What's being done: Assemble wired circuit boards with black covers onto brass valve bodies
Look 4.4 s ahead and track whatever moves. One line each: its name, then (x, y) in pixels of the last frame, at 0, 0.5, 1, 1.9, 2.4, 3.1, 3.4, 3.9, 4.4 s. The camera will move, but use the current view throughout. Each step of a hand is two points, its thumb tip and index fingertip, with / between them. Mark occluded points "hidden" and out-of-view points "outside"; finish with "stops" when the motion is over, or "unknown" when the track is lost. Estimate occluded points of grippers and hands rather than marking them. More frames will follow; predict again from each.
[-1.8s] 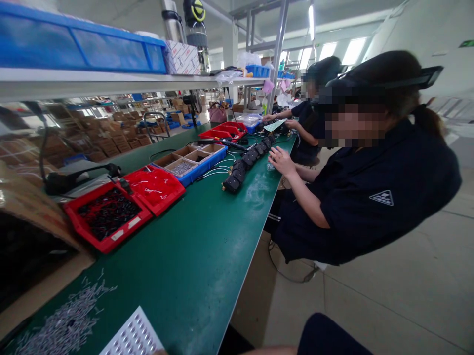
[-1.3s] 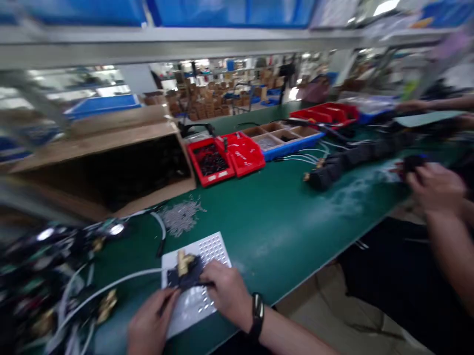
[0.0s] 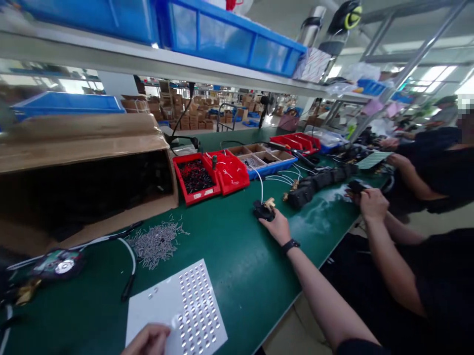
brass valve assembly with black housing and white cable: (264, 210) (258, 194) (255, 197) (248, 202) stops
brass valve assembly with green circuit board and white cable: hidden outside outside outside (76, 350) (161, 346) (163, 345) outside (152, 353)
metal tweezers: hidden hidden (231, 265) (199, 320) (189, 321) (140, 306) (148, 309) (157, 313) (158, 322)
right hand: (261, 218)/(268, 209) (260, 201)/(269, 193) (217, 278)/(217, 276) (178, 343)/(184, 338) (168, 341)/(171, 335) (126, 344)/(139, 330) (141, 331)/(142, 332) (145, 335)/outside unknown

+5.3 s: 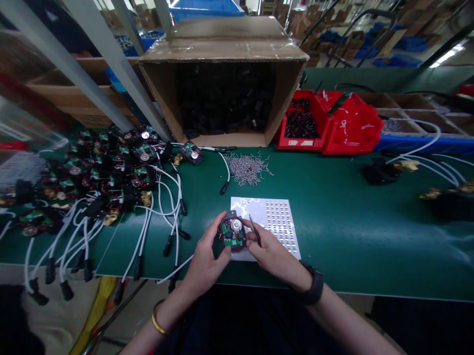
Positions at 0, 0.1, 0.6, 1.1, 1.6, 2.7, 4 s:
brass valve assembly with green circuit board and white cable: (233, 232) (232, 233) (254, 241) (247, 239) (245, 236) (243, 226) (244, 226)
metal tweezers: (255, 231) (257, 230) (313, 232) (303, 236) (304, 234) (289, 224) (282, 231)
left hand: (231, 247)/(225, 215) (237, 248)/(225, 216) (263, 265)/(256, 227) (256, 262)/(248, 226) (256, 257)/(247, 225) (254, 247)/(237, 211) (256, 246)/(238, 212)
right hand: (245, 241)/(234, 221) (243, 240)/(235, 220) (323, 220)/(300, 227) (283, 227)/(281, 230) (283, 226)/(282, 231) (281, 223)/(280, 225) (268, 227)/(269, 227)

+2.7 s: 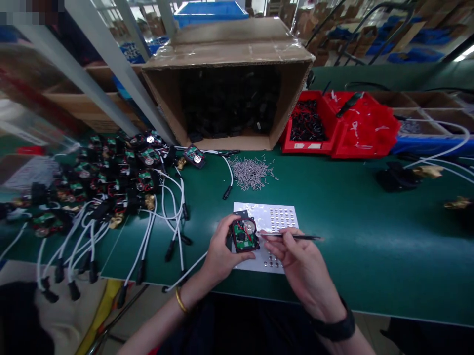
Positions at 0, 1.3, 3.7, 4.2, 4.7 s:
black plastic cover: hidden hidden (343, 236) (334, 225) (297, 233)
metal tweezers: (293, 236) (285, 243) (341, 207) (334, 212) (298, 223)
right hand: (285, 234)/(283, 235) (270, 239)/(271, 238) (341, 214)/(346, 219) (328, 231)/(331, 219) (308, 220)/(290, 223)

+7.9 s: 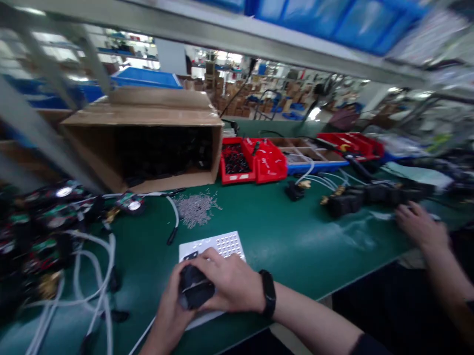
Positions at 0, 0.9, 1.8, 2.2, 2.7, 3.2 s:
brass valve assembly with green circuit board and white cable: (193, 288) (191, 271) (188, 268) (189, 268) stops
black plastic cover: (196, 287) (231, 245) stops
metal tweezers: (196, 285) (257, 254) (227, 281) (228, 283) (230, 286) (229, 275)
left hand: (203, 297)/(191, 266) (204, 277)/(186, 255) (202, 282)/(180, 257) (202, 283)/(181, 258) (204, 283)/(183, 259) (206, 283)/(183, 259)
right hand: (197, 317)/(188, 266) (254, 247)/(240, 252) (202, 285)/(203, 279) (204, 285)/(203, 280) (205, 286)/(203, 284) (205, 280)/(204, 281)

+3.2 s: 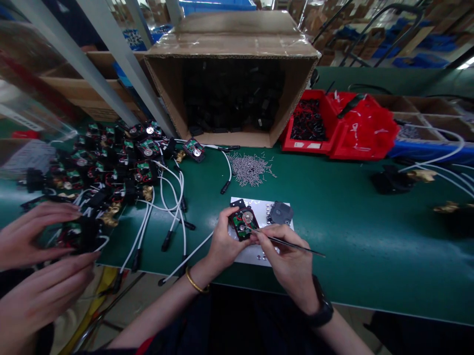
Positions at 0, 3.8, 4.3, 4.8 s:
metal tweezers: (289, 244) (409, 254) (334, 229) (285, 239)
right hand: (261, 237)/(259, 237) (401, 241)/(383, 236) (327, 219)/(324, 218) (256, 232)/(256, 228)

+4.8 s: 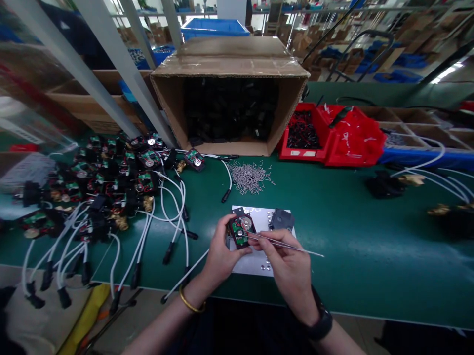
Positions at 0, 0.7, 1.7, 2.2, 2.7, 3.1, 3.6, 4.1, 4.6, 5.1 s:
brass valve assembly with green circuit board and white cable: (241, 230) (242, 231) (249, 233) (247, 234) (249, 231) (276, 234) (236, 227) (240, 232) (251, 237) (245, 231)
black plastic cover: (282, 221) (277, 218) (258, 229) (249, 235) (251, 232) (286, 235) (237, 229) (241, 229) (253, 238) (287, 197)
metal tweezers: (289, 247) (279, 211) (272, 226) (267, 234) (269, 232) (296, 218) (258, 229) (246, 232) (264, 247) (297, 233)
left hand: (252, 249)/(234, 217) (251, 247)/(234, 216) (259, 250)/(246, 218) (242, 216)/(249, 220) (243, 219)/(246, 216) (195, 263)/(205, 248) (240, 250)/(228, 208) (247, 248)/(237, 215) (255, 255)/(251, 221) (252, 248)/(244, 217)
right hand: (260, 240)/(259, 237) (270, 220)/(283, 210) unknown

